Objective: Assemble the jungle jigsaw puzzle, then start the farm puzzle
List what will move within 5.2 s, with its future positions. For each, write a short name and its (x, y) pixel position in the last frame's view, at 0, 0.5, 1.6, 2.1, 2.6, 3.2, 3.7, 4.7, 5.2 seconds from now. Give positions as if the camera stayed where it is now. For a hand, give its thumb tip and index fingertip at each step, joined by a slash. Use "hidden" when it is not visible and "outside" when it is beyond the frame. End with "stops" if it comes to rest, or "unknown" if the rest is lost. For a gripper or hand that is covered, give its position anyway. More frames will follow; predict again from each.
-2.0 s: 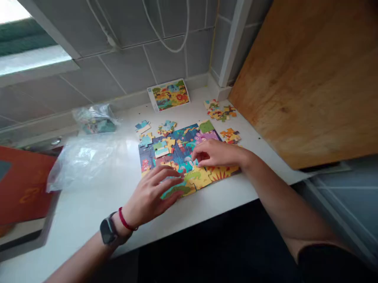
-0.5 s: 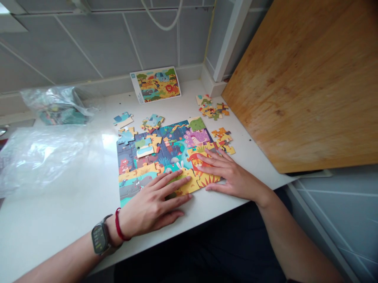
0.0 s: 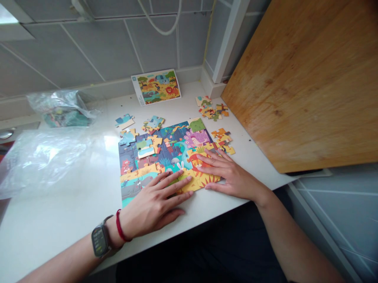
left hand: (181, 209)/(194, 193) (175, 204)/(187, 193) (172, 211)/(181, 197) (142, 216)/(124, 181) (138, 214)/(121, 186) (135, 219)/(123, 190) (136, 218)/(122, 191) (134, 221)/(122, 195) outside
right hand: (206, 187)/(195, 169) (205, 187)/(194, 169) (227, 163)/(215, 152) (233, 170)/(223, 163) (222, 182)/(217, 169) (235, 172)/(224, 162) (220, 179)/(216, 168) (225, 177)/(217, 165) outside

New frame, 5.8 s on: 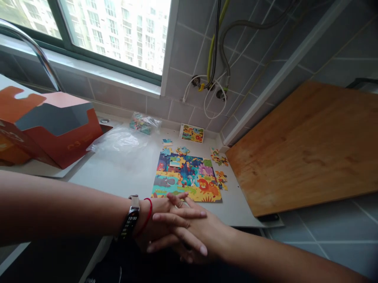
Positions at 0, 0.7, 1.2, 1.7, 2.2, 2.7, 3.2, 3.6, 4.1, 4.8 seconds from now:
green and blue puzzle piece with cream edge: (175, 162) (175, 162) (176, 160) (185, 173) (194, 168) (189, 167) stops
orange spotted puzzle piece: (221, 177) (221, 177) (221, 177) (221, 177) (221, 177) (221, 177) (222, 173) (206, 171) (186, 173) (186, 174)
left hand: (180, 250)/(197, 215) (174, 165)/(177, 153) (175, 164)/(178, 153) (182, 168)/(184, 168) (176, 164)/(182, 162) (177, 175)/(184, 172) (176, 173)/(183, 170) (176, 165)/(182, 165) (178, 170)/(184, 168) (179, 174)/(183, 171)
right hand: (180, 255)/(151, 249) (194, 164)/(191, 159) (195, 165)/(191, 164) (190, 169)/(187, 163) (197, 163)/(194, 162) (204, 160)/(203, 157) (220, 178)/(225, 175) (208, 166)/(205, 165) (188, 166)/(187, 165) (189, 175)/(184, 168)

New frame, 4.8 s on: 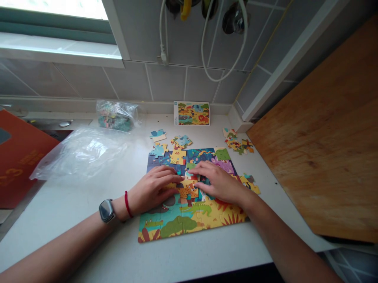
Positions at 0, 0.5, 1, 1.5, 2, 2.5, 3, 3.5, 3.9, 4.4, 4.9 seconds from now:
green and blue puzzle piece with cream edge: (190, 171) (192, 164) (195, 160) (195, 160) hidden hidden hidden hidden hidden hidden hidden
orange spotted puzzle piece: (188, 189) (194, 179) (199, 172) (199, 172) (197, 169) (195, 167) (193, 165) stops
yellow puzzle piece with dark bird: (250, 184) (250, 184) (251, 183) (262, 174) (192, 177) (187, 175) (185, 182) (184, 189) (184, 191) stops
left hand: (179, 188)/(184, 181) (176, 188)/(184, 185) (174, 191)/(186, 187) (178, 192)/(189, 178) (173, 177)/(180, 178) (176, 181)/(179, 175) (171, 176)/(178, 174) (172, 178)/(179, 177) (174, 179)/(180, 179) stops
right hand: (196, 184)/(186, 174) (195, 173)/(191, 168) (256, 192)/(247, 174) (262, 174)/(263, 168) (196, 173)/(205, 167) (190, 176)/(191, 166) (199, 170)/(210, 169) (188, 187)/(191, 176) (188, 186)/(188, 183) (188, 187)/(189, 184) (189, 187)/(190, 186)

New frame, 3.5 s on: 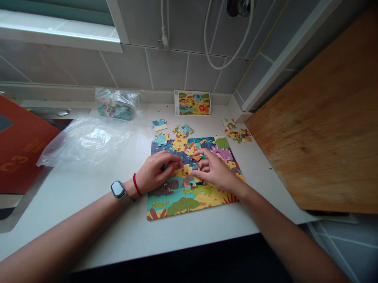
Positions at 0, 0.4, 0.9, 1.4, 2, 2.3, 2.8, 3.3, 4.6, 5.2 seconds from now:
left hand: (176, 163)/(182, 162) (177, 164)/(183, 165) (177, 164)/(183, 166) (176, 165)/(182, 166) (177, 165)/(183, 166) (177, 167)/(184, 168) (182, 179)/(189, 177) (182, 178)/(190, 176) (182, 176)/(189, 171) (181, 174)/(187, 167)
right hand: (191, 171)/(193, 161) (190, 171)/(190, 168) (190, 171)/(191, 169) (191, 172)/(192, 171) (190, 178)/(196, 178) (198, 160)/(204, 163) (200, 161)/(200, 149) (202, 158)/(200, 155) (203, 151)/(205, 155) (196, 160)/(191, 155)

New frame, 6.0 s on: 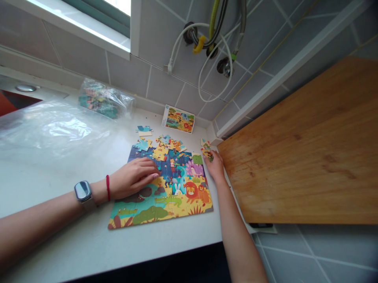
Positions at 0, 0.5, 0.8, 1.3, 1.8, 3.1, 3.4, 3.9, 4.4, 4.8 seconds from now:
yellow multicolored animal puzzle piece: (209, 155) (203, 154) (165, 170) (165, 167) (164, 168) (167, 171) stops
left hand: (157, 175)/(159, 180) (157, 175)/(160, 178) (156, 174)/(164, 165) (155, 171)/(161, 173) (154, 171)/(162, 162) (158, 190)/(160, 182) (158, 187)/(164, 178) (157, 182)/(163, 179) (157, 181)/(163, 178) (157, 177)/(160, 177)
right hand: (204, 156)/(207, 150) (202, 153)/(205, 144) (168, 171)/(168, 165) (167, 170)/(168, 164) (166, 172)/(168, 158) (184, 176)/(169, 176) (182, 175)/(168, 176) (181, 175)/(168, 175) (199, 159)/(192, 157) (219, 152)/(214, 150)

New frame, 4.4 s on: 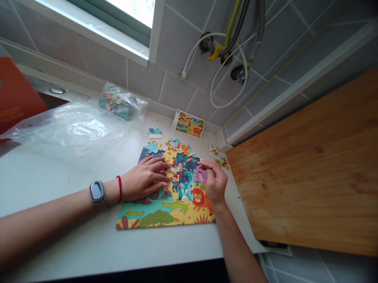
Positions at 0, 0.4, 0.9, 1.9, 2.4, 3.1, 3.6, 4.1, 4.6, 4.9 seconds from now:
left hand: (165, 185)/(171, 182) (165, 181)/(168, 181) (161, 164)/(166, 165) (148, 150)/(150, 145) (147, 150)/(149, 148) (151, 155)/(153, 136) (154, 157)/(156, 148) (155, 157)/(159, 157) stops
right hand: (209, 166)/(202, 164) (229, 160)/(223, 157) (216, 159)/(212, 158) (210, 159)/(207, 159) (209, 159)/(206, 159) (209, 159)/(205, 159) (233, 160)/(229, 159) (198, 158)/(195, 154) (181, 155)/(183, 145) (181, 154)/(182, 154)

